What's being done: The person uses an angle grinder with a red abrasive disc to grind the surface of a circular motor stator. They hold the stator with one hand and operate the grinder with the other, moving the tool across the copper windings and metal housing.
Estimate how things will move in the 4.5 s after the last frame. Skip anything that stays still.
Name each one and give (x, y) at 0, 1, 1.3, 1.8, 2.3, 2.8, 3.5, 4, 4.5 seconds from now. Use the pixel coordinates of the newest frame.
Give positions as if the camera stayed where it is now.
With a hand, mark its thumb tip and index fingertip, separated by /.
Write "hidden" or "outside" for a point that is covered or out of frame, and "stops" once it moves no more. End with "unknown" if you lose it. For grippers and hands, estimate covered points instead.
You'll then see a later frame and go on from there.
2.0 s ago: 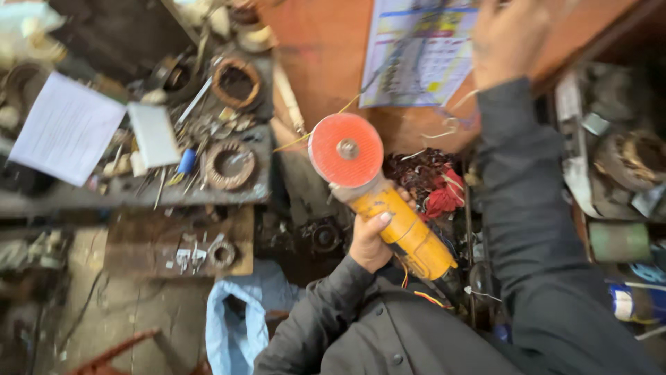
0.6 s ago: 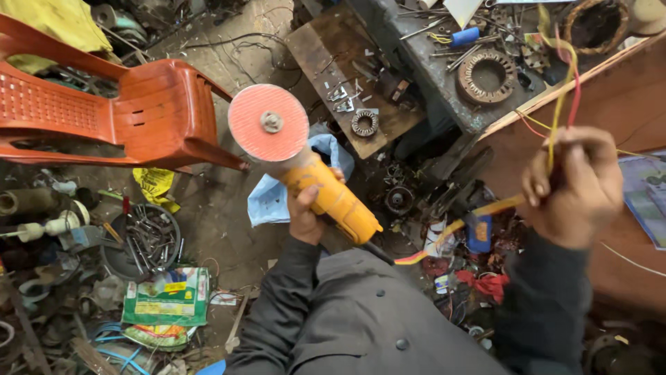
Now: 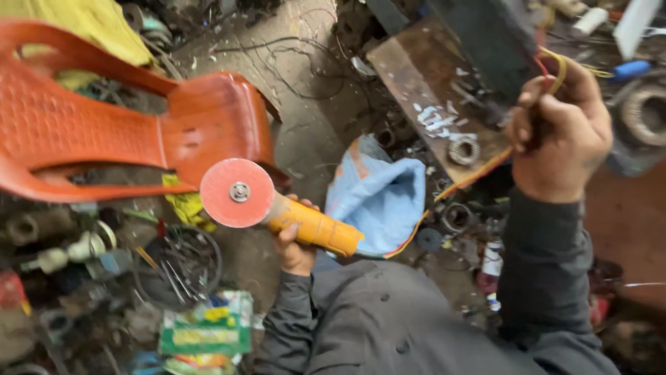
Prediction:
yellow angle grinder with red disc: (279, 214) (245, 4) outside outside outside outside outside outside outside
red and yellow power wires: (489, 167) outside outside outside outside outside outside outside outside
left hand: (296, 227)/(292, 199) (237, 12)/outside outside outside outside outside outside outside outside
right hand: (555, 108)/(553, 75) outside outside outside outside outside outside outside outside

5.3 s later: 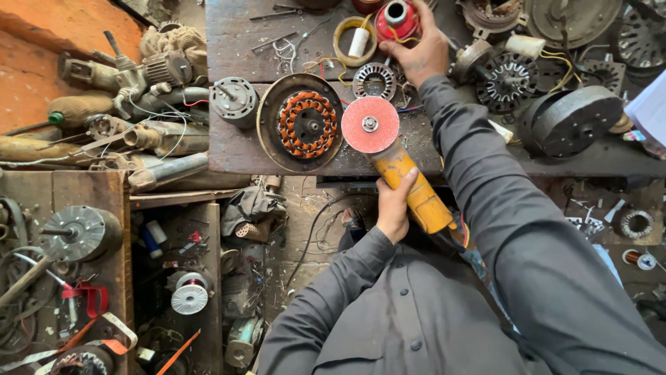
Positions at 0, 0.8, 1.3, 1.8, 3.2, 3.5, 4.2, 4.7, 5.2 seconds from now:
yellow angle grinder with red disc: (395, 165) (404, 160) (417, 174) (421, 171) (431, 169) stops
red and yellow power wires: (463, 231) (524, 266) (485, 264) (471, 247) (459, 232) (461, 231) (470, 227) (489, 244) (474, 237)
red can with open top: (396, 21) (409, 26) stops
left hand: (412, 172)/(400, 171) (420, 195)/(418, 187) (428, 200)/(427, 195) (447, 211)/(420, 191) (449, 208)/(426, 190) stops
right hand: (382, 45)/outside (595, 242)/(596, 238) (540, 230)/(527, 228) (507, 203)/(499, 203) (499, 193)/(490, 194) (498, 193)/(488, 194) (508, 197)/(502, 192) (519, 202)/(518, 196) (509, 188)/(511, 189)

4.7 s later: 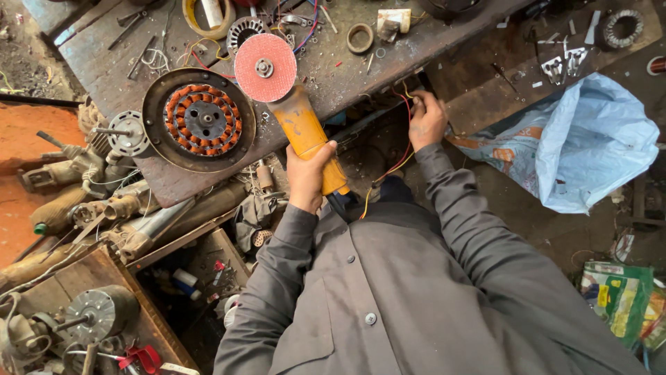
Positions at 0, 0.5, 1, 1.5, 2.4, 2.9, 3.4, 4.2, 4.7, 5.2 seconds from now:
yellow angle grinder with red disc: (295, 115) (296, 117) (298, 119) (311, 117) (307, 118) (294, 123) (294, 108) (298, 103) (300, 107) (306, 106)
red and yellow power wires: (404, 154) (398, 153) (402, 132) (402, 132) (402, 132) (402, 132) (404, 140) (410, 140) (405, 130) (405, 130)
left hand: (331, 144)/(311, 137) (332, 144)/(312, 138) (338, 142)/(318, 137) (341, 142)/(312, 136) (337, 143)/(324, 134) (327, 142)/(325, 135) (328, 135)/(326, 130) (332, 134)/(331, 129) (334, 131)/(330, 128) (336, 131)/(326, 126)
right hand: (416, 99)/(413, 93) (409, 90)/(414, 89) (385, 159)/(386, 136) (357, 190)/(356, 161) (350, 190)/(345, 159) (378, 159)/(373, 131) (418, 85)/(419, 84) (413, 83)/(411, 85) (374, 173)/(371, 138) (355, 179)/(353, 151)

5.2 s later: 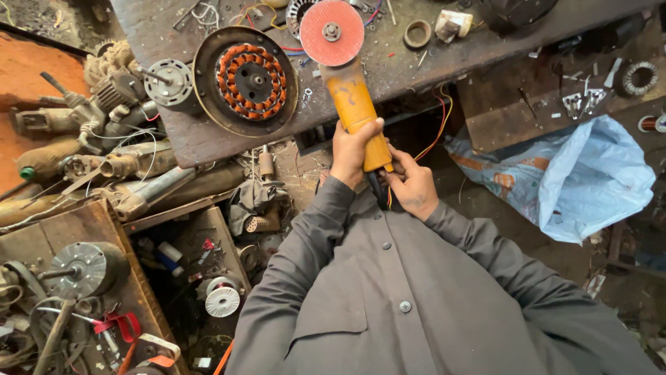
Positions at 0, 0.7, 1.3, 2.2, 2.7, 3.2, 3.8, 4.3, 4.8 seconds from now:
red and yellow power wires: (437, 135) (419, 149) (422, 144) (424, 148) (425, 147) (428, 144) (425, 146) (428, 159) (428, 154)
right hand: (383, 172)/(386, 144) (436, 96)/(440, 96) (437, 92)/(442, 92) (435, 99)/(443, 95) (435, 104)/(442, 97) (438, 97)/(445, 93) (434, 103)/(445, 97) (438, 100)/(444, 97) (440, 99)/(449, 98)

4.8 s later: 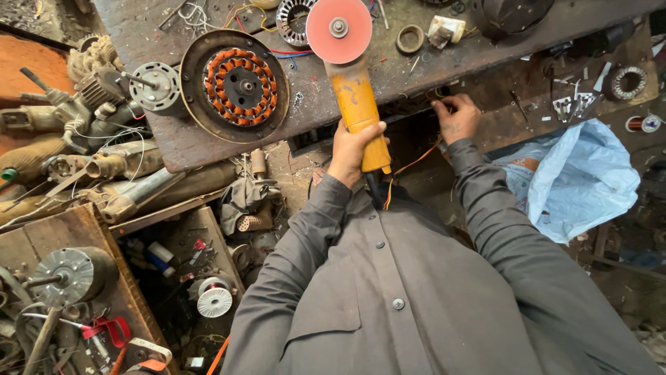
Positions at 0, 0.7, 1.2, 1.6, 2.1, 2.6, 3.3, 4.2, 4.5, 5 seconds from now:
yellow angle grinder with red disc: (352, 89) (352, 87) (352, 87) (353, 84) (353, 86) (352, 86) (351, 86) (362, 81) (371, 71) (425, 57)
red and yellow power wires: (423, 156) (421, 149) (422, 144) (427, 142) (427, 142) (426, 141) (426, 143) (410, 186) stops
left hand: (381, 126)/(369, 116) (382, 124)/(371, 115) (382, 123)/(371, 114) (382, 122)/(371, 113) (381, 121)/(370, 114) (381, 121)/(370, 113) (381, 120)/(370, 112) (391, 118)/(374, 109) (394, 119)/(374, 103) (437, 118)/(417, 79)
right hand: (435, 101)/(444, 100) (431, 111)/(439, 108) (434, 107)/(439, 104) (437, 103)/(444, 100) (437, 99)/(443, 96) (437, 101)/(445, 97) (437, 96)/(440, 95) (387, 85)/(372, 102) (396, 74)/(372, 84) (457, 50)/(394, 50)

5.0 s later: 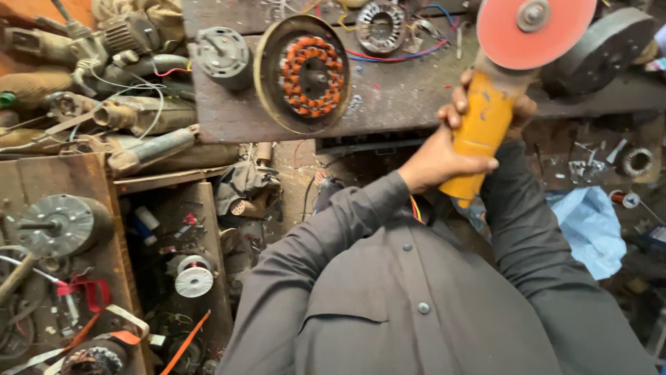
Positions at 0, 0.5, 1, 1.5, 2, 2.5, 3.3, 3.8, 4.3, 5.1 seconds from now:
yellow angle grinder with red disc: (494, 96) (544, 97) (561, 107) (580, 111) (582, 105) (585, 81) (517, 40) (491, 41) (477, 32) (451, 35)
copper-wound stator in round housing: (305, 75) (305, 75) (305, 75) (305, 75) (305, 75) (307, 50) (353, 51) (370, 20) (363, 37) (366, 37)
left hand: (495, 160)/(475, 113) (535, 167)/(504, 115) (501, 166)/(495, 132) (420, 142)/(415, 137) (244, 79)/(243, 64) (293, 85)/(294, 65) (340, 87)/(314, 23) (354, 65)/(328, 3) (344, 77)/(344, 68) (346, 77)/(348, 68)
right hand: (529, 97)/(463, 80) (604, 75)/(522, 60) (596, 99)/(568, 73) (619, 98)/(600, 75) (614, 91)/(598, 74) (591, 83)/(570, 82) (490, 67)/(517, 24) (465, 78)/(517, 34) (459, 75)/(507, 18) (451, 77)/(488, 15)

